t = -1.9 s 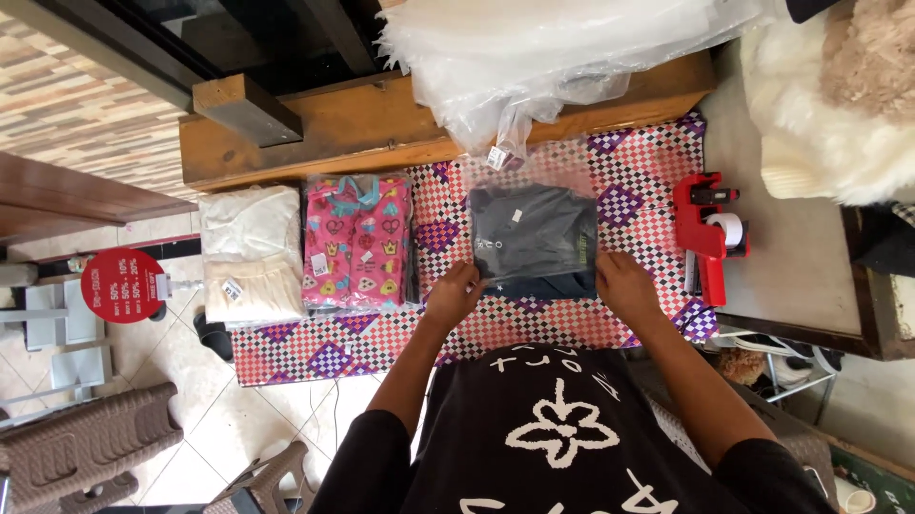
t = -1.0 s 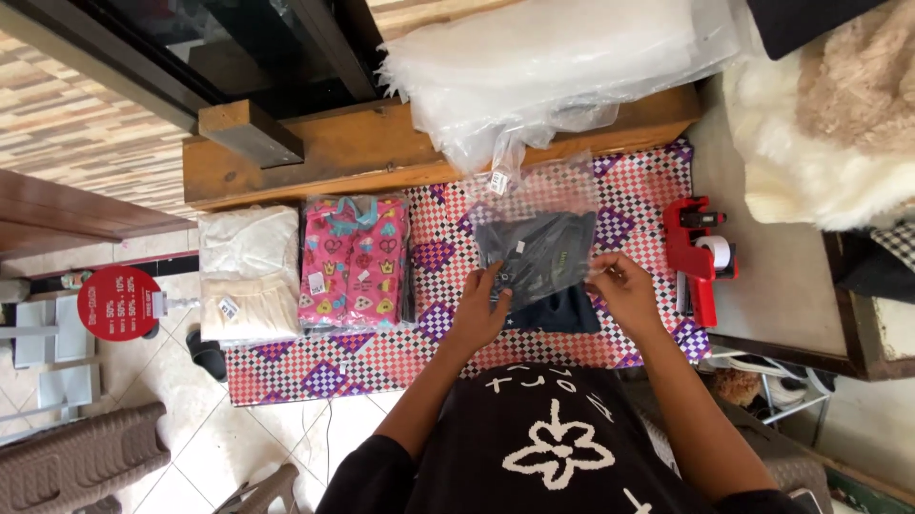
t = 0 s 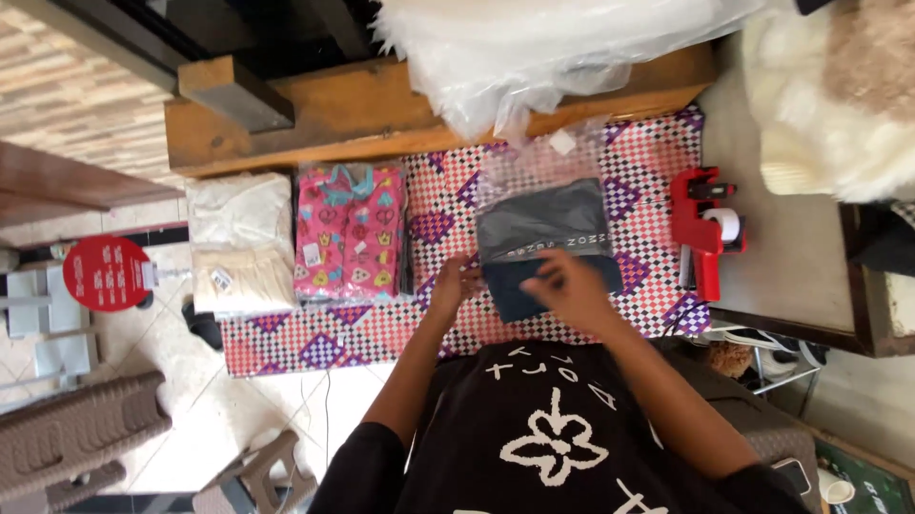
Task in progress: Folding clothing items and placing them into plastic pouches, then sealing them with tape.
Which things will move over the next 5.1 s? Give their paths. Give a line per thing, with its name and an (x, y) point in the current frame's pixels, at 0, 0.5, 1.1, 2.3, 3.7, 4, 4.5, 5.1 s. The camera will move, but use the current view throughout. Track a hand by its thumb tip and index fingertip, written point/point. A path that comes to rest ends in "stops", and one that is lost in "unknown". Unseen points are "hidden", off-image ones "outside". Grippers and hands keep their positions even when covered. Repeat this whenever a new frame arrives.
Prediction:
dark navy folded shirt: (545, 247) (544, 245) (530, 237) (530, 288) (530, 240) (531, 300) (529, 288) (526, 247)
clear plastic pouch: (540, 200) (539, 196) (529, 198) (530, 254) (530, 233) (530, 292) (529, 281) (528, 239)
left hand: (455, 256)/(467, 255) (484, 262)/(482, 258) (463, 261)/(467, 254) (470, 319)/(476, 309) (449, 257)/(458, 249) (441, 304)/(456, 296) (443, 285)/(442, 278) (460, 226)/(471, 249)
right hand: (527, 281)/(537, 255) (542, 309)/(526, 271) (548, 278)/(552, 266) (594, 326)/(594, 321) (609, 258)/(613, 256) (614, 307)/(609, 296) (620, 296)/(618, 284) (612, 220)/(598, 225)

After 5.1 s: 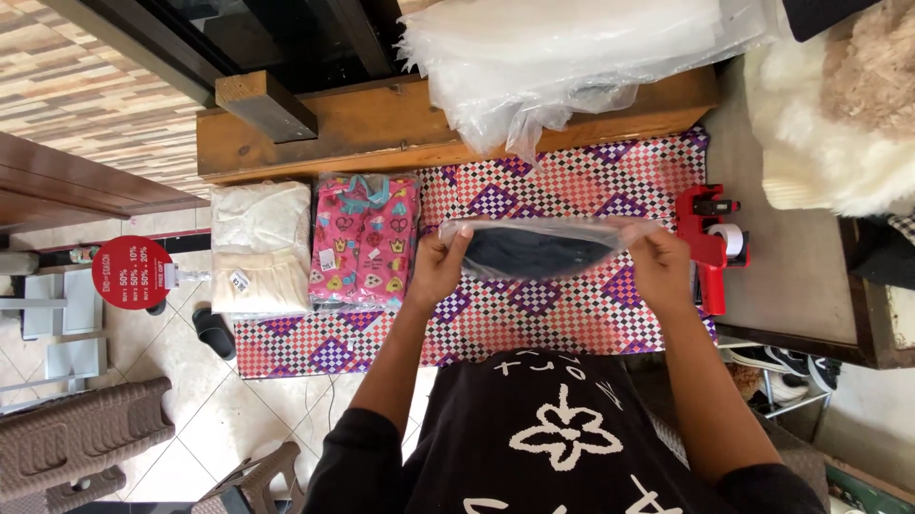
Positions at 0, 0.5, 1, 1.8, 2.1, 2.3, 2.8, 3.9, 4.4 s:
dark navy folded shirt: (538, 253) (523, 256) stops
clear plastic pouch: (540, 244) (523, 272) (522, 272) (524, 274) (524, 277) (525, 280) (524, 282) (521, 266) (523, 262)
left hand: (476, 229)/(486, 252) (451, 337)/(471, 328) (519, 259)/(515, 226) (508, 263)/(494, 223) (497, 303)/(510, 275) (476, 367)/(488, 319) (474, 362)/(473, 350) (462, 284)/(472, 288) (462, 273)/(462, 277)
right hand: (622, 228)/(608, 233) (604, 339)/(590, 330) (521, 251)/(532, 221) (526, 265)/(552, 215) (566, 273)/(561, 252) (582, 337)/(562, 317) (585, 355)/(571, 337) (580, 272)/(575, 276) (587, 268)/(581, 273)

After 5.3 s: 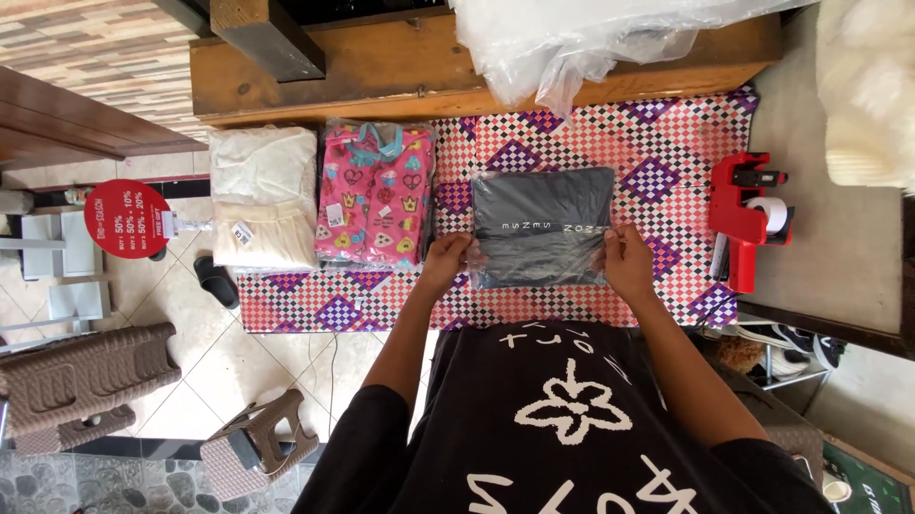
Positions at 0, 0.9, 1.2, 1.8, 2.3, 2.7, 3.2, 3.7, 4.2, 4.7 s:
left hand: (471, 235)/(480, 241) (475, 230)/(471, 231) (477, 233)/(472, 235) (513, 233)/(514, 213) (540, 235)/(542, 197) (544, 223)/(546, 186) (545, 218)/(547, 181) (545, 217)/(546, 180) (513, 216)/(504, 181) (543, 220)/(548, 183)
right hand: (606, 232)/(601, 237) (609, 231)/(604, 236) (608, 234)/(605, 237) (605, 235)/(609, 239) (580, 228)/(589, 204) (563, 218)/(580, 181) (555, 214)/(575, 178) (555, 214)/(576, 179) (588, 220)/(588, 189) (549, 211)/(551, 178)

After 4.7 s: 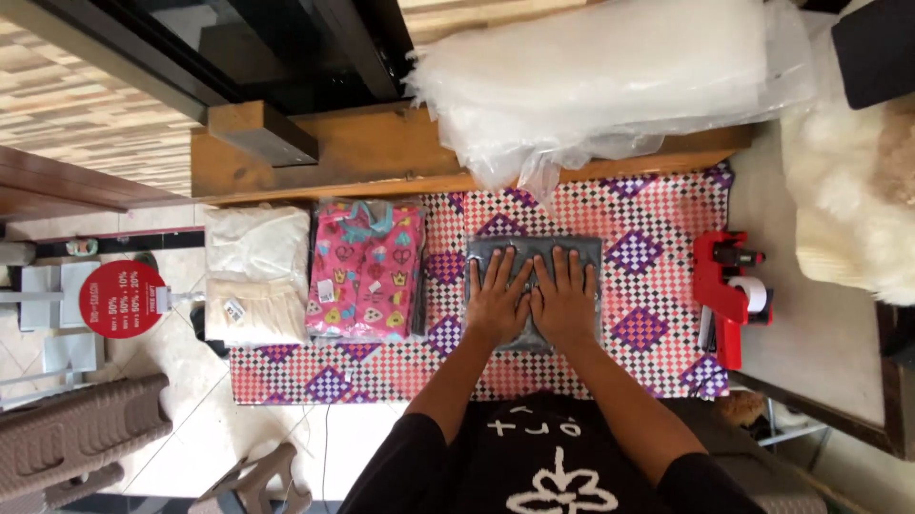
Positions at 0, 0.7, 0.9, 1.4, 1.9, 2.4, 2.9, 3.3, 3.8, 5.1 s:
dark navy folded shirt: (532, 290) (535, 290) (536, 295) (543, 307) (545, 308) (527, 278) (503, 285) (366, 263) (359, 270) (363, 275)
clear plastic pouch: (532, 291) (535, 291) (536, 297) (543, 308) (545, 309) (527, 279) (503, 286) (367, 265) (359, 272) (363, 275)
left hand: (528, 295)/(532, 261) (485, 288)/(445, 254) (483, 307)/(471, 278) (463, 334)/(475, 320) (551, 318)/(543, 279) (492, 289)/(483, 249) (455, 292)/(444, 266) (307, 279)/(292, 248) (315, 293)/(289, 265) (365, 307)/(364, 279)
right hand: (534, 287)/(535, 256) (577, 297)/(611, 266) (583, 308)/(595, 283) (634, 334)/(615, 315) (549, 301)/(555, 270) (553, 311)/(571, 293) (533, 295)/(559, 268) (404, 274)/(416, 243) (372, 275)/(406, 243) (410, 302)/(414, 272)

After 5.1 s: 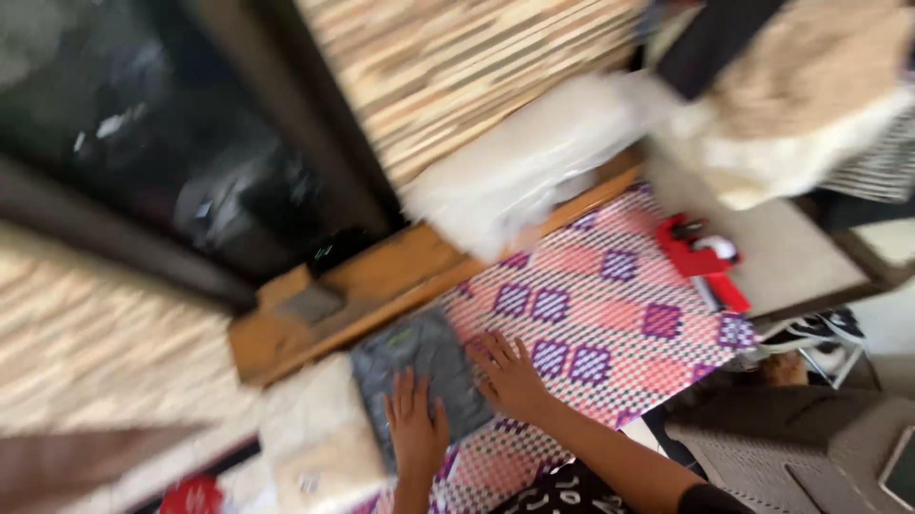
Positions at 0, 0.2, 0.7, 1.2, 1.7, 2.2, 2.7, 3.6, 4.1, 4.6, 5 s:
black jacket: (715, 40) (715, 40) (715, 40) (715, 40) outside outside (650, 188) (573, 318) (589, 335) (598, 334) (588, 338)
left hand: (438, 402)/(427, 376) (533, 387)/(525, 360) (738, 261)/(744, 231) outside outside outside (592, 266)/(589, 243) (545, 379)/(490, 360) (526, 377)/(509, 363) (564, 378)/(580, 336) (470, 347)/(463, 330)
right hand: (475, 378)/(467, 349) (550, 362)/(554, 327) (737, 253)/(737, 226) outside outside outside (695, 277)/(677, 240) (591, 361)/(576, 344) (601, 369)/(611, 342) (655, 372)/(621, 332) (674, 347)/(670, 351)

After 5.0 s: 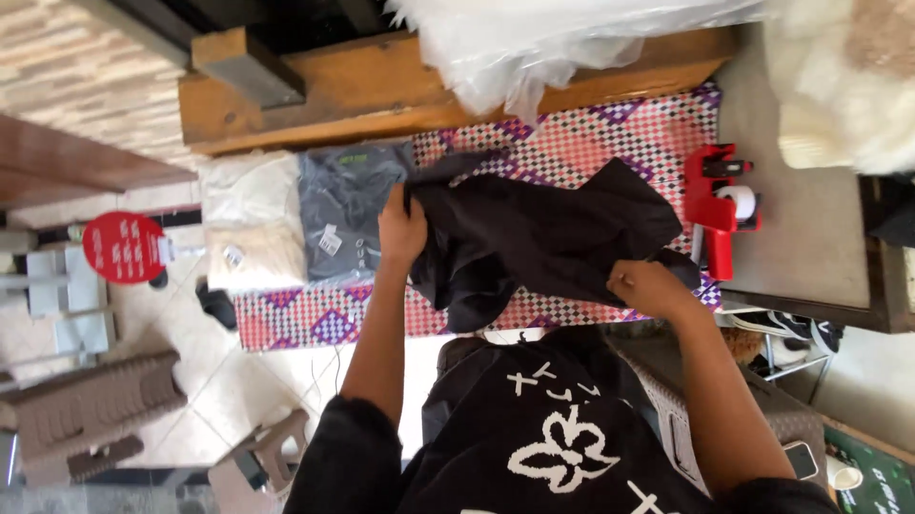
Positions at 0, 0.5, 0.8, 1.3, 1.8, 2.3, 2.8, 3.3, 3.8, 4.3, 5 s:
dark navy folded shirt: (352, 211) (352, 211) (352, 211) (352, 211) (352, 211) (352, 211) (363, 211) (351, 221) (221, 214) stops
clear plastic pouch: (352, 211) (352, 211) (352, 211) (352, 211) (352, 211) (352, 211) (363, 211) (351, 221) (221, 214) stops
black jacket: (536, 240) (533, 240) (507, 211) (521, 226) (522, 224) (522, 224) (522, 224) (522, 224) (522, 224) (522, 224) (532, 213)
left hand: (410, 199)/(410, 179) (448, 240)/(449, 227) (389, 182)/(363, 155) (425, 208)/(420, 201) (375, 199)/(374, 186) (333, 246)/(311, 222) (339, 226)/(315, 221) (280, 236)/(281, 212) (145, 219)/(174, 232) (150, 229)/(114, 214) (477, 231)/(494, 205)
right hand: (614, 284)/(610, 285) (595, 286)/(593, 290) (591, 160)/(609, 130) (627, 265)/(631, 251) (561, 225)/(561, 217) (357, 253)/(367, 224) (387, 210)/(423, 206) (401, 225)/(418, 220) (252, 220)/(275, 204) (281, 228)/(305, 206) (530, 273)/(545, 237)

